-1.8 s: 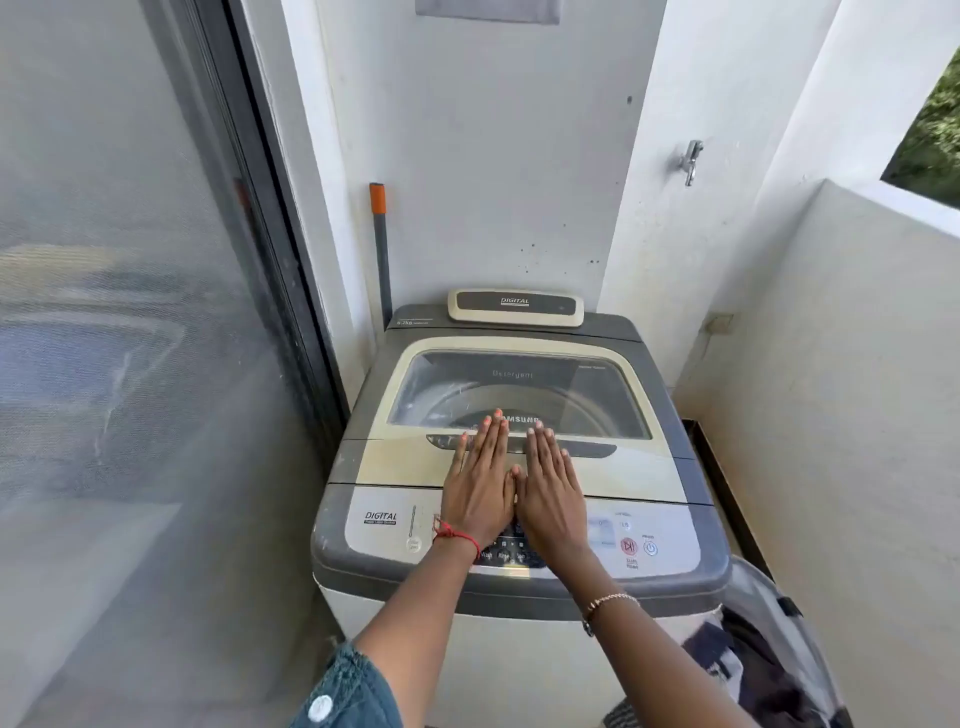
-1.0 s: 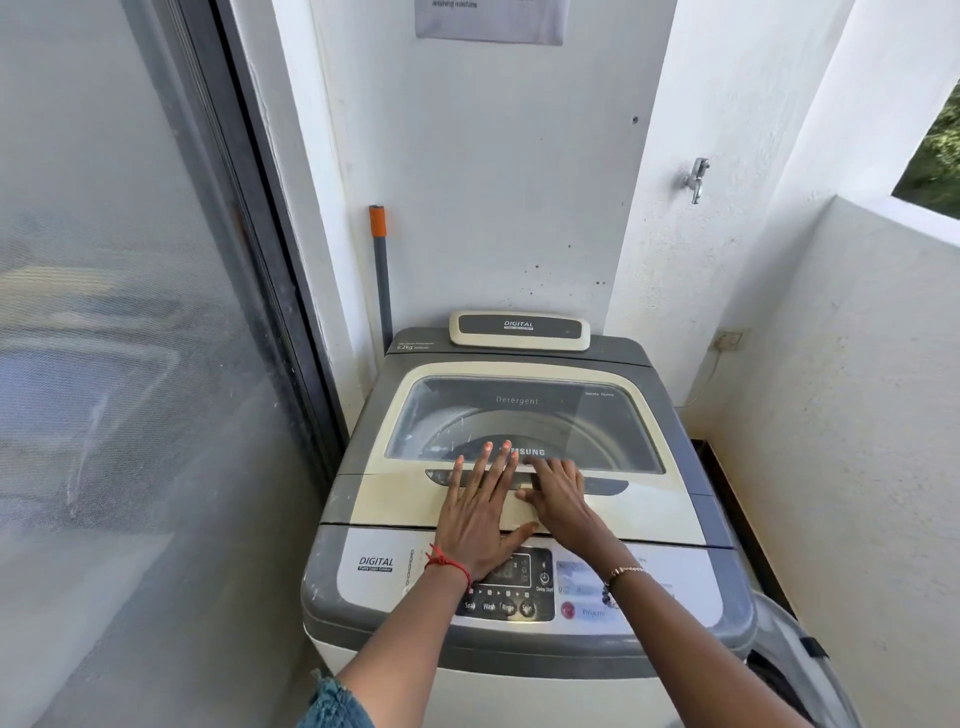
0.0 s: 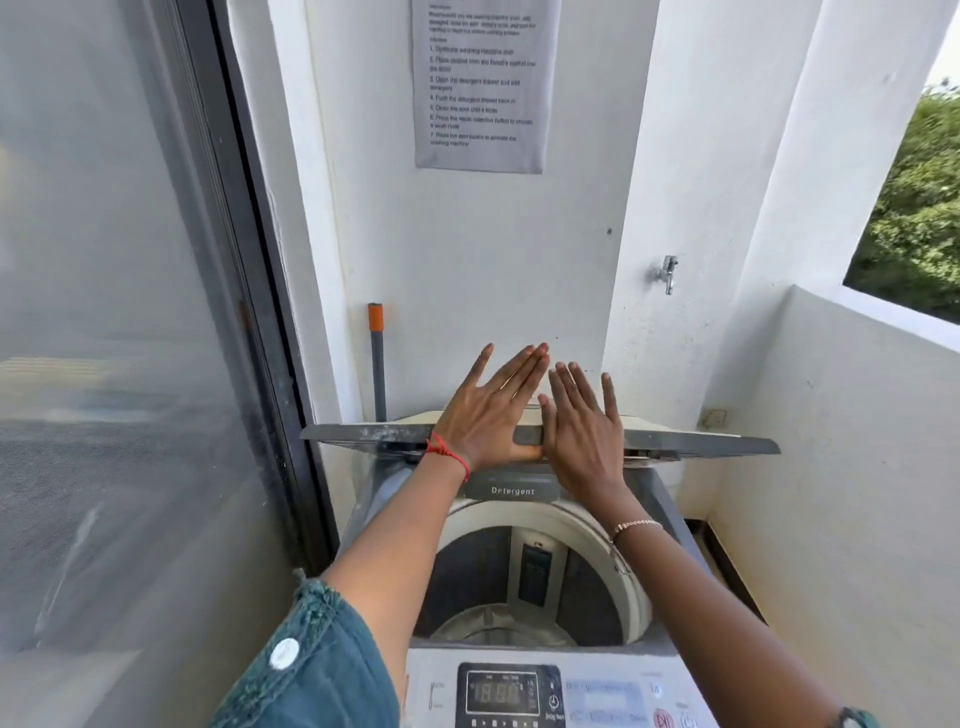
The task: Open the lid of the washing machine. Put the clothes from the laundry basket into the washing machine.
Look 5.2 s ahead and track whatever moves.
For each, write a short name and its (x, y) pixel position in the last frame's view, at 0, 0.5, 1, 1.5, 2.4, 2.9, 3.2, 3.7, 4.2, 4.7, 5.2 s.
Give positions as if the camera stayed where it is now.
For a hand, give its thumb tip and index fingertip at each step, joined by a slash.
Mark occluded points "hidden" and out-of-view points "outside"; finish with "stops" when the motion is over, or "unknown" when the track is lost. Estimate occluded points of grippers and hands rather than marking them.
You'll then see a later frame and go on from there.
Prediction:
washing machine lid: (540, 440) (530, 390) (522, 386) (519, 389) (512, 389) (503, 375) stops
left hand: (551, 439)/(536, 353) (546, 337)/(540, 265) (534, 297)/(524, 241) (531, 291)/(501, 262) (522, 321)/(502, 269) (517, 362)/(494, 312) (527, 480)/(494, 432) (753, 551)/(720, 477) (952, 632)/(903, 539) (897, 725)/(862, 653) outside
right hand: (544, 399)/(558, 377) (543, 297)/(544, 289) (536, 276)/(534, 288) (538, 282)/(537, 286) (529, 316)/(542, 271) (547, 354)/(558, 310) (579, 486)/(587, 443) (763, 583)/(787, 539) (942, 689)/outside outside outside

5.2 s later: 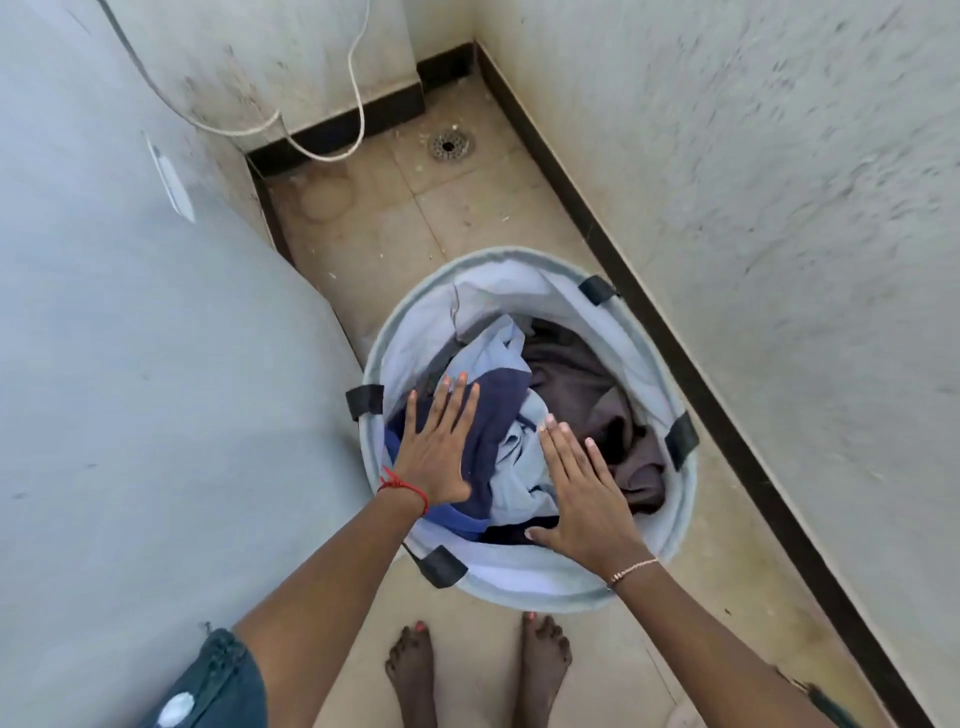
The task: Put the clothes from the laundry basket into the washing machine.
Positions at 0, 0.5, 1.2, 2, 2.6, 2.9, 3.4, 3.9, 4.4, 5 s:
navy and light blue garment: (480, 428) (472, 422) (473, 426) (303, 351) hidden hidden outside outside outside hidden
left hand: (465, 469)/(473, 384) (494, 465)/(493, 385) (455, 428)/(488, 393) (208, 218)/outside unknown
right hand: (527, 550)/(542, 437) (533, 484)/(517, 417) (524, 458)/(512, 418) (635, 354)/outside unknown

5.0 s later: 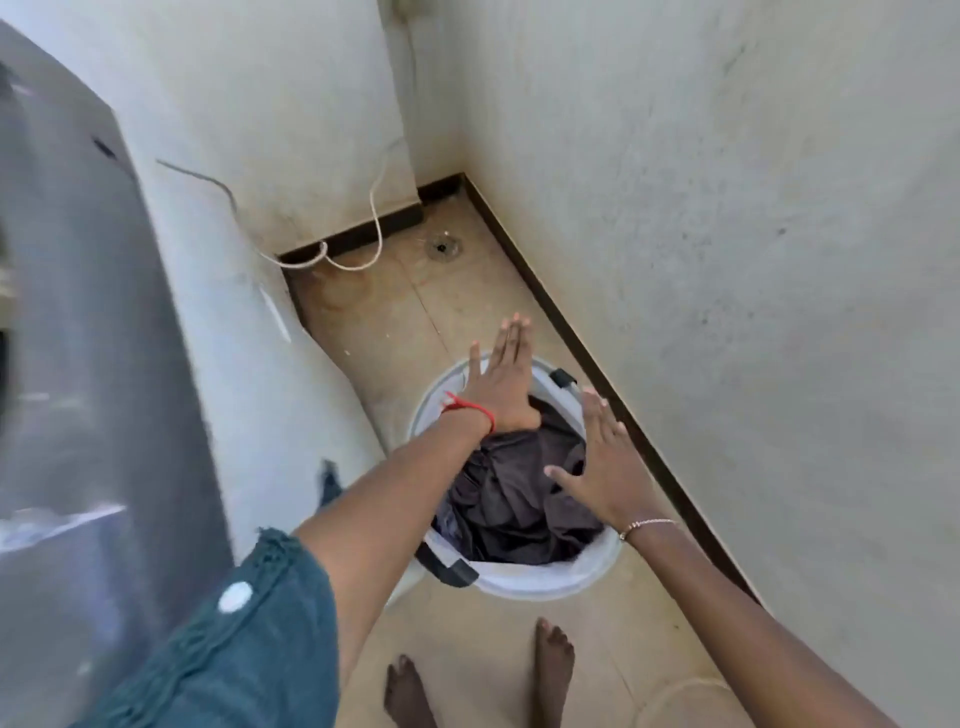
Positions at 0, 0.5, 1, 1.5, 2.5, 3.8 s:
dark brown garment: (518, 492) (518, 492) (530, 474) (534, 474) (440, 636) hidden
left hand: (531, 411)/(525, 316) (502, 521)/(502, 441) (506, 509)/(520, 445) (514, 477)/(520, 451) (362, 337)/(387, 227) unknown
right hand: (543, 464)/(587, 384) (534, 530)/(537, 448) (542, 506)/(532, 451) (551, 486)/(537, 447) (565, 474)/(517, 331) unknown

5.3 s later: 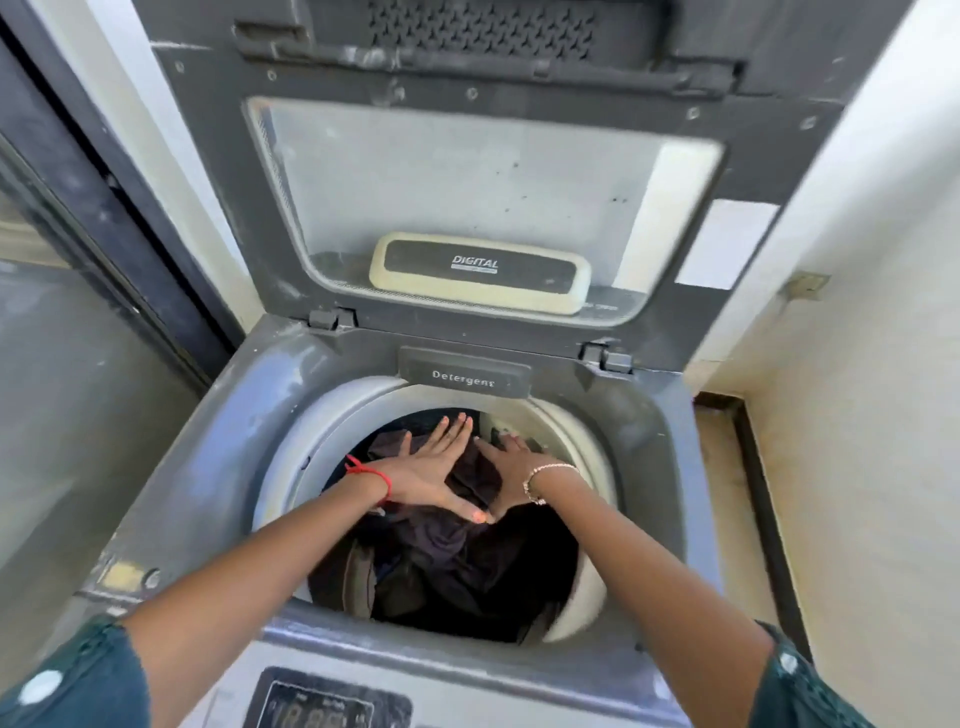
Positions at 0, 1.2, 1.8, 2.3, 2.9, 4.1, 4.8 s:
dark brown garment: (458, 533) hidden hidden hidden hidden (439, 471) (439, 471)
gray garment: outside outside outside (658, 716) (669, 720) outside (541, 565)
left hand: (487, 516)/(473, 415) outside/(750, 671) outside/(686, 712) outside/(664, 693) (637, 722)/(672, 692) outside (366, 537)/(391, 429)
right hand: (492, 522)/(476, 432) outside outside outside/(674, 713) outside/(682, 712) outside (513, 528)/(466, 462)

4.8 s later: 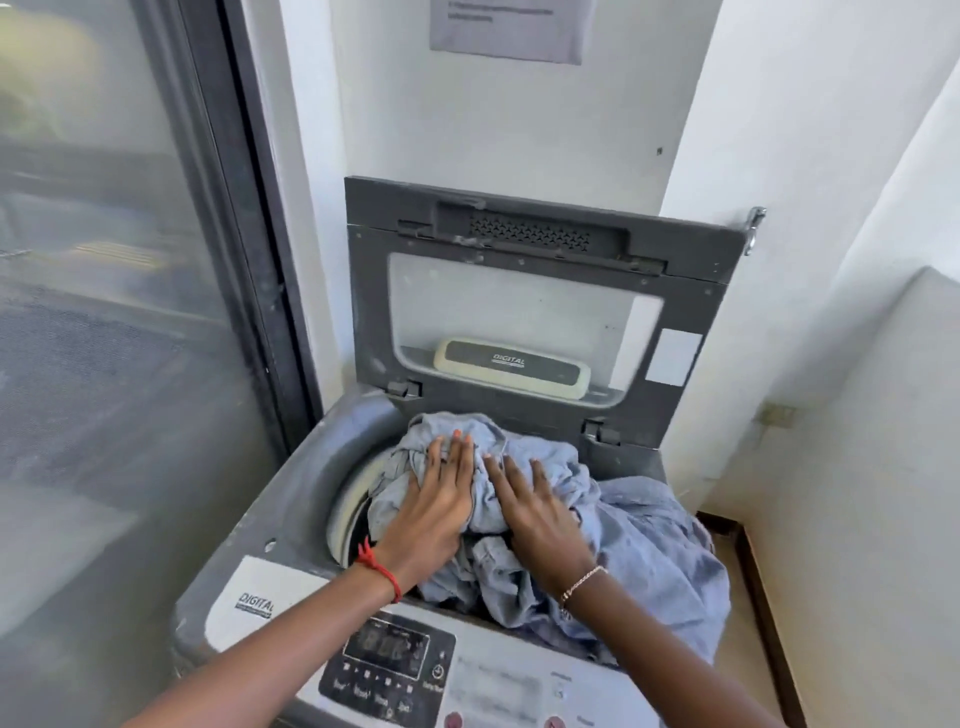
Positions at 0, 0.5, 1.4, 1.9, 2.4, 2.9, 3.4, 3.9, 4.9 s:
gray garment: (547, 533) (457, 548) (476, 583) stops
beige garment: outside outside outside outside outside outside outside outside (842, 663)
left hand: (434, 508)/(464, 432) (411, 535)/(424, 478) (638, 543)/(615, 494) outside outside outside outside outside (761, 593)/(792, 542)
right hand: (531, 504)/(500, 471) (458, 562)/(448, 524) (655, 506)/(656, 470) outside outside outside outside outside (794, 685)/(831, 577)

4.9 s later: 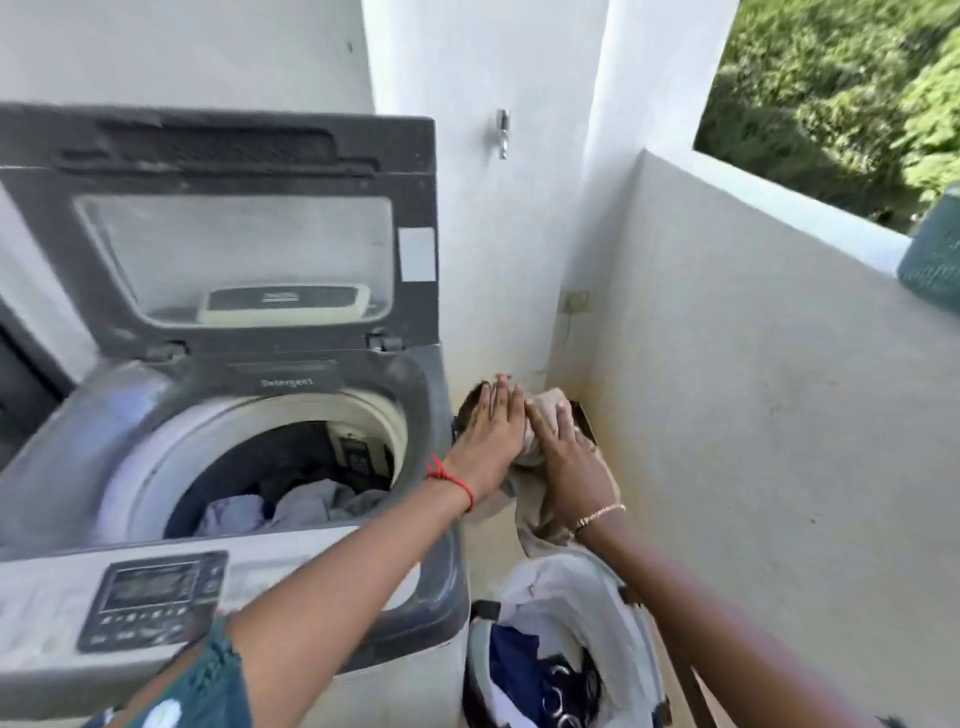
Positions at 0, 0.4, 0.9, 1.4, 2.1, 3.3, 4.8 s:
beige garment: (537, 450) (391, 359) (283, 451) (313, 491) (313, 491) hidden hidden
dark blue cloth with metal eyelets: (537, 678) (537, 678) (537, 678) (537, 678) (537, 678) (521, 679) (565, 652)
left hand: (491, 424)/(511, 378) (310, 337)/(326, 252) (211, 433)/(218, 367) (291, 483)/(260, 406) (581, 550)/(582, 489) (509, 695)/(530, 646) (540, 651)/(557, 619)
right hand: (523, 482)/(536, 394) (390, 338)/(351, 268) (287, 415)/(238, 377) (318, 468)/(311, 411) (584, 558)/(623, 514) outside/(537, 663) (574, 664)/(582, 631)

